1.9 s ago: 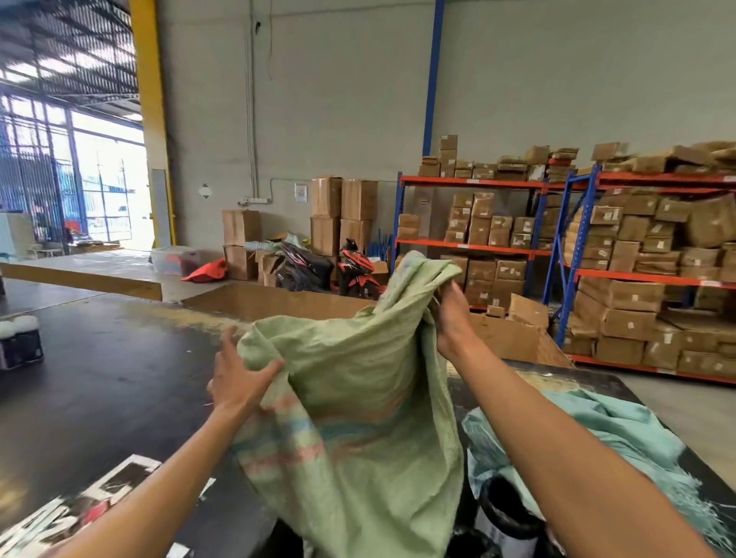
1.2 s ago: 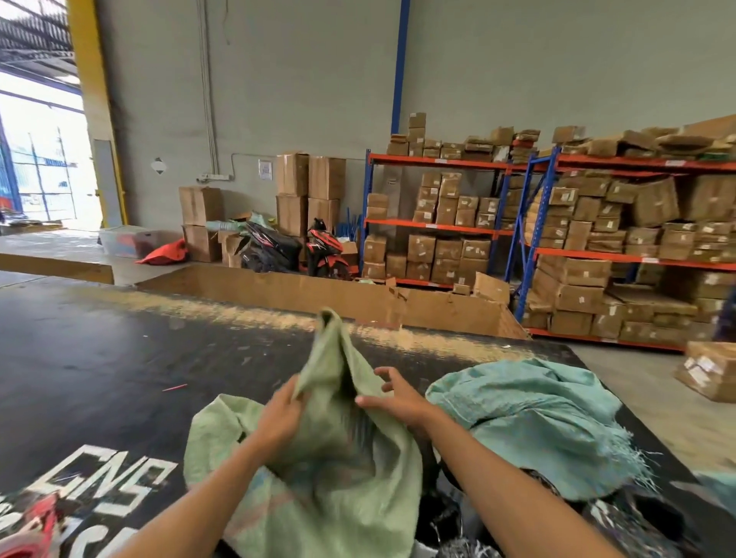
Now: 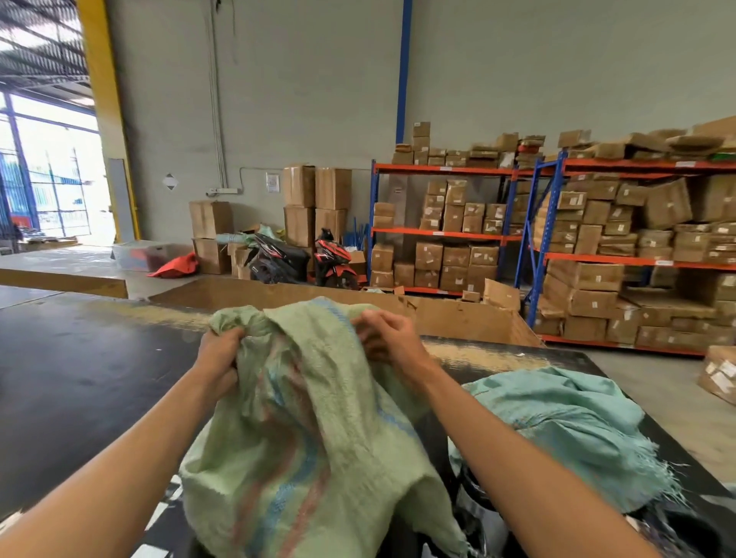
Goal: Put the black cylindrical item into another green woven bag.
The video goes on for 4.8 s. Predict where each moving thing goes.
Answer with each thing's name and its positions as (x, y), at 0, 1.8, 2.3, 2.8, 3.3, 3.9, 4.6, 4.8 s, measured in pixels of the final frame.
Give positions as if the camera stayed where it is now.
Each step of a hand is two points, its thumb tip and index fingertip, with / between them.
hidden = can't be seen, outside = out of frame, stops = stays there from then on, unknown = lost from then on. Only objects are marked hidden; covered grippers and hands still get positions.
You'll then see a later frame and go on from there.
green woven sack with red and blue stripes: (316, 431) (345, 384) (319, 321) (288, 330) (303, 356) (301, 393) (304, 396) (309, 403)
left hand: (251, 334)/(255, 323) (268, 316)/(269, 323) (223, 189)/(208, 182) (223, 171)/(225, 175) (193, 241)/(180, 231) (219, 244)/(254, 254) (259, 245)/(247, 238) (264, 265)/(260, 247)
right hand: (360, 316)/(354, 324) (387, 241)/(401, 254) (351, 267)/(395, 252) (293, 292)/(328, 245) (430, 319)/(419, 318) (299, 299)/(316, 238) (306, 288)/(329, 284) (299, 312)/(308, 290)

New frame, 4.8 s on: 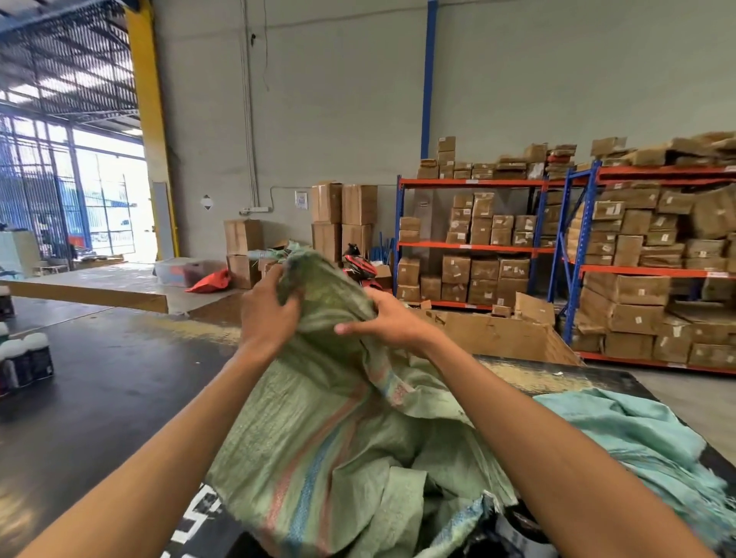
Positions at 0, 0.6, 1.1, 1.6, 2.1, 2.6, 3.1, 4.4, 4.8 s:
green woven sack with red and blue stripes: (345, 420) (357, 425) (360, 418) (354, 436) (368, 436) (370, 422) (370, 413) (372, 385) (375, 313)
left hand: (303, 285)/(299, 267) (304, 319)/(303, 305) (292, 297)/(307, 280) (283, 376)/(299, 336) (279, 317)/(292, 321) (252, 299)/(262, 292) (254, 282)/(244, 293) (257, 288)/(257, 282) (222, 231)/(211, 218)
right hand: (336, 330)/(343, 308) (410, 346)/(420, 317) (467, 318)/(452, 324) (479, 332)/(481, 351) (479, 383)/(481, 373) (484, 389)/(475, 344) (515, 345)/(495, 353) (519, 342)/(507, 365) (528, 254)/(507, 245)

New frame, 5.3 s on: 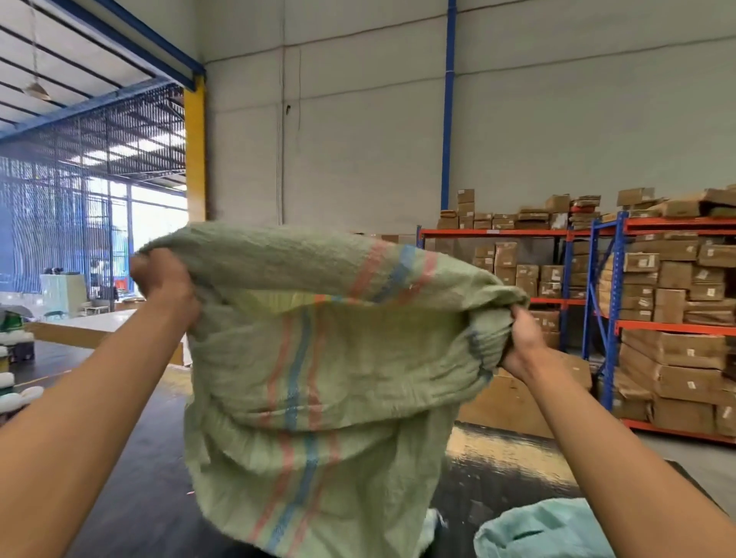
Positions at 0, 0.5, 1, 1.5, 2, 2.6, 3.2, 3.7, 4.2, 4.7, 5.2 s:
green woven sack with red and blue stripes: (328, 380) (356, 496) (348, 483) (346, 495) (337, 482) (333, 502) (340, 507) (319, 508) (340, 477) (352, 505) (327, 483)
left hand: (160, 263)/(160, 249) (223, 465)/(251, 414) (212, 376)/(210, 359) (201, 374)/(237, 372) (213, 378)/(214, 384) (212, 413)/(223, 395) (230, 396)/(244, 396) (226, 379)/(237, 371) (252, 330)/(226, 329) (238, 373)/(244, 395) (213, 378)/(201, 371)
right hand: (513, 300)/(484, 297) (538, 425)/(530, 443) (538, 449)/(526, 444) (535, 442)/(517, 450) (531, 444)/(525, 447) (525, 435)/(526, 454) (540, 429)/(523, 432) (489, 437)/(494, 423) (526, 405)/(509, 396) (541, 430)/(534, 431) (514, 419)/(497, 401)

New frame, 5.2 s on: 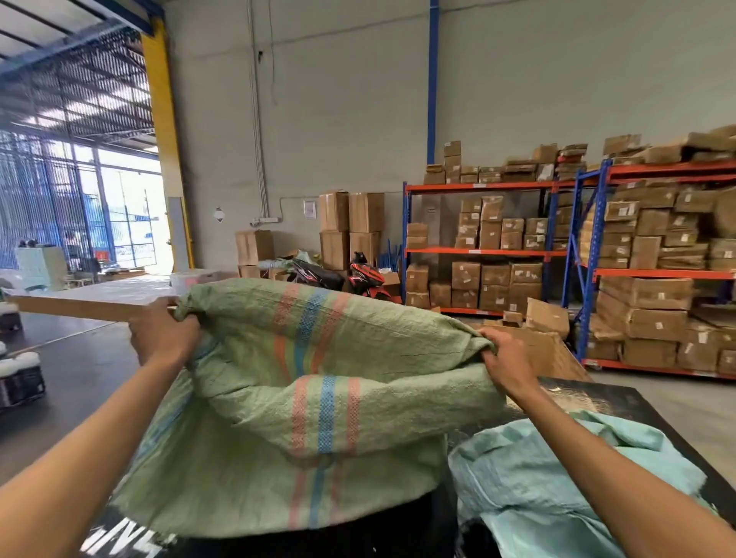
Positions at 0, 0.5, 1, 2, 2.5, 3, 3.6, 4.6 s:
green woven sack with red and blue stripes: (311, 408) (321, 431) (329, 443) (330, 494) (326, 505) (288, 525) stops
black wrapped cylinder with white label: hidden hidden hidden outside outside outside (414, 542) (316, 486)
black wrapped cylinder with white label: outside outside outside outside outside outside (474, 536) (371, 479)
left hand: (198, 325)/(186, 319) (205, 327)/(223, 348) (250, 341)/(266, 358) (302, 523)/(304, 492) (256, 498)/(244, 460) outside (377, 532)/(386, 509) (305, 488)/(289, 488)
right hand: (482, 350)/(467, 336) (502, 352)/(501, 355) (373, 403)/(371, 413) (360, 484)/(337, 436) (446, 503)/(426, 458) (437, 521)/(470, 523) (487, 494)/(503, 505) (395, 469)/(408, 448)

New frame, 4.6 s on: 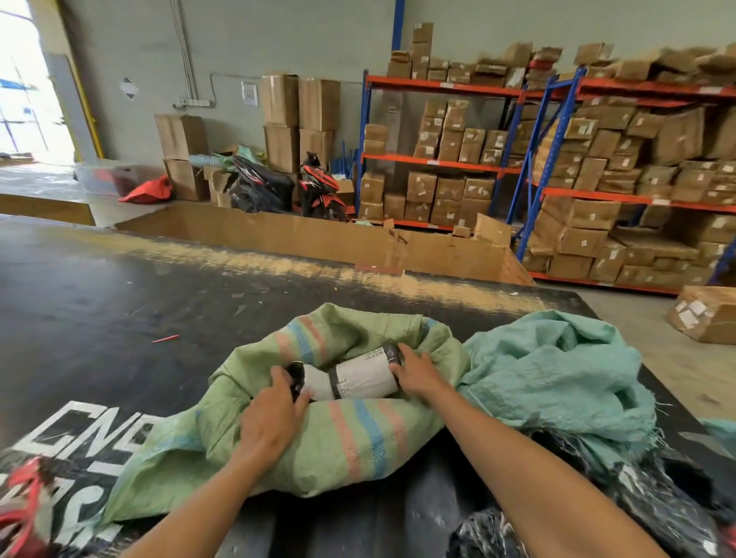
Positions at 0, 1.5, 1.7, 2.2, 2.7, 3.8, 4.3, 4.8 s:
green woven sack with red and blue stripes: (305, 408) (305, 408) (305, 408) (305, 408) (305, 408) (305, 408) (305, 434) (314, 433)
black wrapped cylinder with white label: (313, 382) (300, 394) stops
small black plastic-wrapped bundle: (488, 538) (478, 529) (466, 464) (329, 348) (280, 355) (325, 398) (325, 398) hidden
black wrapped cylinder with white label: hidden (522, 444) (528, 420) (423, 332) (341, 341) (355, 362) (348, 367) (360, 384)
left hand: (308, 384)/(291, 385) (477, 502)/(473, 507) (453, 451)/(457, 460) (325, 353)/(296, 335) (284, 366)/(256, 362) (331, 400)/(288, 405) (332, 440)/(321, 409) (306, 398)/(285, 384)
right hand: (390, 364)/(400, 345) (526, 444)/(537, 441) (520, 417)/(533, 412) (443, 323)/(451, 338) (366, 334)/(368, 329) (369, 392)/(392, 362) (366, 393)/(368, 353) (427, 393)/(432, 352)

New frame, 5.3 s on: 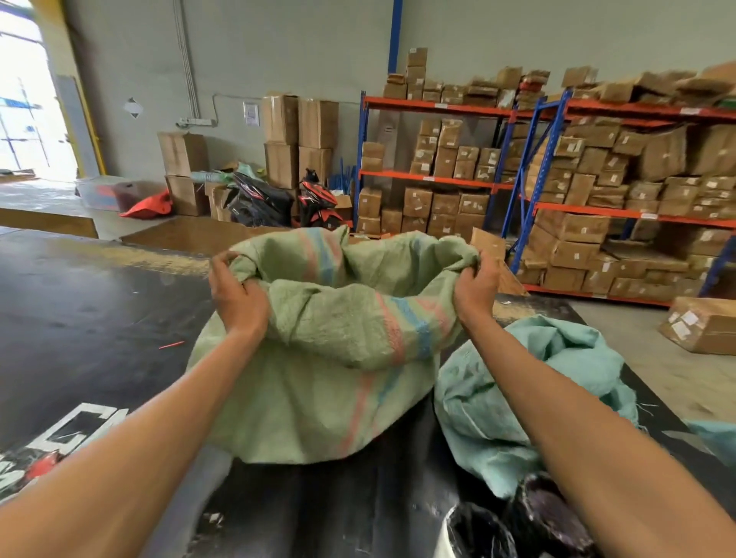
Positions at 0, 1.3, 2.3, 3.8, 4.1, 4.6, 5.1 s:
green woven sack with red and blue stripes: (328, 339) (333, 426) stops
black wrapped cylinder with white label: (474, 535) (474, 535) (423, 352) (320, 377) (340, 392) stops
black wrapped cylinder with white label: (550, 518) (550, 518) (514, 347) (397, 353) (397, 353) (397, 353) hidden
black wrapped cylinder with white label: outside outside outside outside outside outside (421, 375)
small black plastic-wrapped bundle: (633, 495) (633, 495) (633, 495) (633, 495) (633, 495) (603, 494) (506, 344)
left hand: (244, 290)/(236, 263) (428, 399)/(429, 400) (389, 356)/(406, 351) (379, 390)/(353, 371) (551, 499)/(528, 496) (542, 551)/(549, 550) (382, 369)/(391, 353)
right hand: (471, 273)/(462, 260) (473, 377)/(476, 364) (546, 320)/(540, 323) (436, 351)/(432, 310) (529, 414)/(524, 405) (593, 522)/(574, 454) (491, 331)/(502, 311)

